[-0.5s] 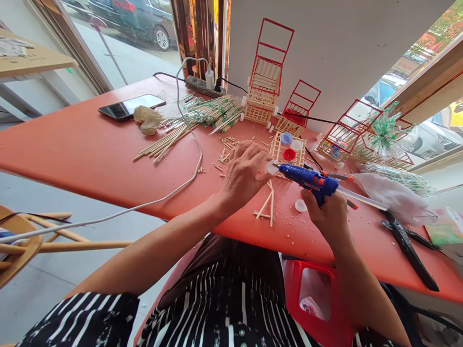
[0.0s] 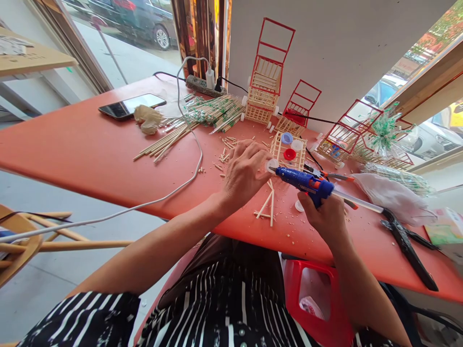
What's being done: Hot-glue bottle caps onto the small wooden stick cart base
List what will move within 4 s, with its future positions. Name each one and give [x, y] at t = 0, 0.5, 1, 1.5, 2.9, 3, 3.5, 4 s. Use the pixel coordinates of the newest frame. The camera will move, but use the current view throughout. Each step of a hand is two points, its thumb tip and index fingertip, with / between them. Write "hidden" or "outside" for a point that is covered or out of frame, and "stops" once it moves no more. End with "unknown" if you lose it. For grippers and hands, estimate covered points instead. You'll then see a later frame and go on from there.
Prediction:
right hand: [296, 189]/[313, 205] [301, 187]/[315, 203] [304, 190]/[299, 194] [301, 191]/[305, 202] [302, 188]/[311, 203] stops

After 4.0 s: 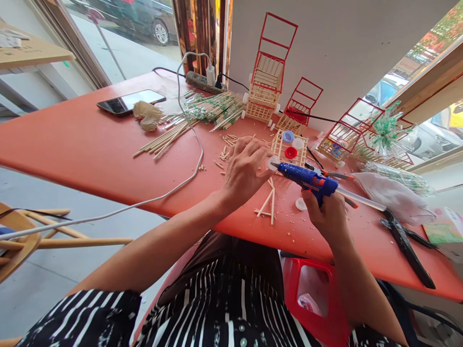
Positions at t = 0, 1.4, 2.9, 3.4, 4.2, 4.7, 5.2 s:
blue hot glue gun: [308, 179] [312, 179] [316, 180] [333, 176] [311, 178] stops
right hand: [301, 188]/[310, 202] [304, 187]/[307, 198] [306, 188]/[307, 195] [325, 185]/[309, 193] [305, 188]/[308, 199] stops

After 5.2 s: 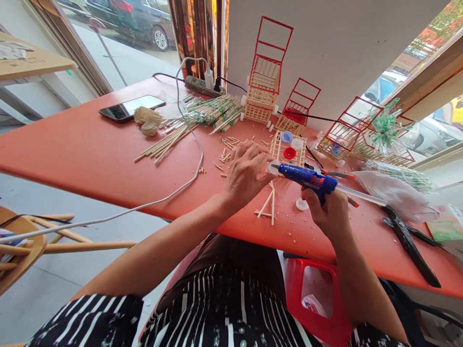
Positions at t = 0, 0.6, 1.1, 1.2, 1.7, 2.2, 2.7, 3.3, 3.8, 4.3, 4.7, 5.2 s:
blue hot glue gun: [308, 178] [305, 181] [307, 179] [305, 180] [338, 169] [335, 172] [336, 179] [331, 181] [329, 170] [329, 171] [324, 170] [322, 171]
white bottle cap: [273, 167] [272, 165] [273, 167] [271, 166] [275, 165] [287, 176] [301, 188] [302, 186] [299, 184] [301, 185] [298, 182] [295, 181]
left hand: [279, 167]/[274, 163] [274, 166]/[272, 161] [274, 166]/[272, 162] [273, 165]/[271, 162] [275, 169]/[276, 158] [291, 183]/[291, 168] [310, 195]/[305, 186] [310, 186]/[301, 197] [305, 188]/[302, 187] [309, 185]/[302, 189] [305, 186]/[299, 180] [297, 194]/[297, 179]
right hand: [304, 188]/[308, 201] [300, 189]/[308, 203] [300, 187]/[311, 201] [300, 189]/[311, 203] [336, 178]/[320, 192] [312, 181]/[309, 182] [309, 186]/[310, 188] [307, 186]/[310, 185] [306, 180]/[305, 184] [305, 181]/[307, 186] [301, 182]/[303, 186] [299, 183]/[302, 187]

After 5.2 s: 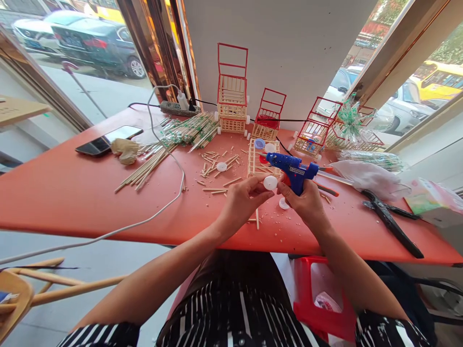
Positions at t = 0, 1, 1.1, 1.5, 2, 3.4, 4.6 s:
blue hot glue gun: [292, 169] [296, 171] [296, 171] [294, 172] [297, 170] [288, 174] [286, 177]
white bottle cap: [271, 182] [271, 187] [271, 187] [269, 184] [251, 177] [244, 174] [245, 175]
left hand: [274, 194]/[273, 180] [275, 192]/[275, 191] [275, 192]/[275, 189] [276, 190]/[274, 182] [260, 182]/[254, 175] [249, 179]/[246, 172] [249, 181]/[246, 173]
right hand: [274, 183]/[279, 186] [276, 182]/[278, 182] [276, 183]/[278, 182] [274, 184]/[277, 183] [291, 178]/[281, 192] [284, 182]/[281, 197] [282, 185]/[280, 200]

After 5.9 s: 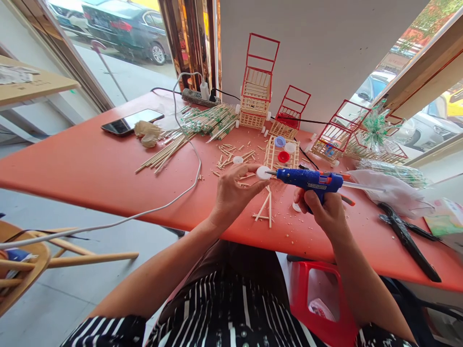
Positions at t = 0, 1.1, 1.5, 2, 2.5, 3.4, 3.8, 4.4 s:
blue hot glue gun: [311, 181] [311, 181] [311, 181] [308, 182] [308, 180] [308, 181] [312, 182] [324, 175]
left hand: [267, 179]/[264, 172] [267, 178]/[263, 171] [268, 179]/[264, 170] [269, 179]/[265, 171] [269, 180]/[267, 172] [269, 180]/[266, 171] [267, 177]/[264, 169] [275, 186]/[272, 174]
right hand: [304, 189]/[297, 203] [303, 190]/[298, 202] [303, 190]/[298, 202] [302, 190]/[295, 202] [303, 189]/[296, 202] [301, 189]/[295, 202] [305, 189]/[297, 202] [314, 183]/[304, 192]

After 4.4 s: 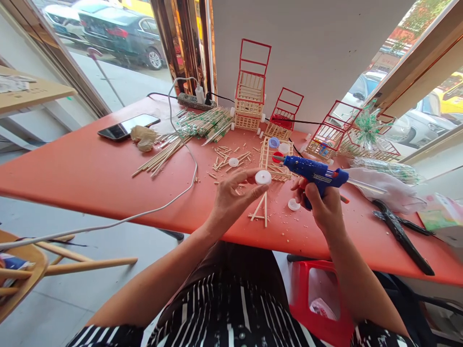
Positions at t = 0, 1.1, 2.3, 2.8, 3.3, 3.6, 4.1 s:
blue hot glue gun: [315, 173] [318, 172] [323, 173] [336, 169] [355, 167] [354, 167] [322, 161]
white bottle cap: [263, 177] [230, 174] [222, 175] [223, 176] [223, 176] [223, 176] hidden
white bottle cap: [294, 204] [294, 204] [294, 204] [294, 204] [295, 205] [291, 199] [263, 160]
left hand: [269, 185]/[266, 174] [232, 178]/[230, 170] [224, 177]/[224, 170] [187, 210]/[214, 194] [294, 212]/[290, 201] [288, 202]/[290, 197] [264, 165]/[266, 157]
right hand: [305, 181]/[297, 190] [301, 180]/[296, 188] [307, 178]/[298, 187] [317, 174]/[308, 183] [333, 171]/[323, 179] [334, 171]/[323, 181] [310, 169]/[299, 180]

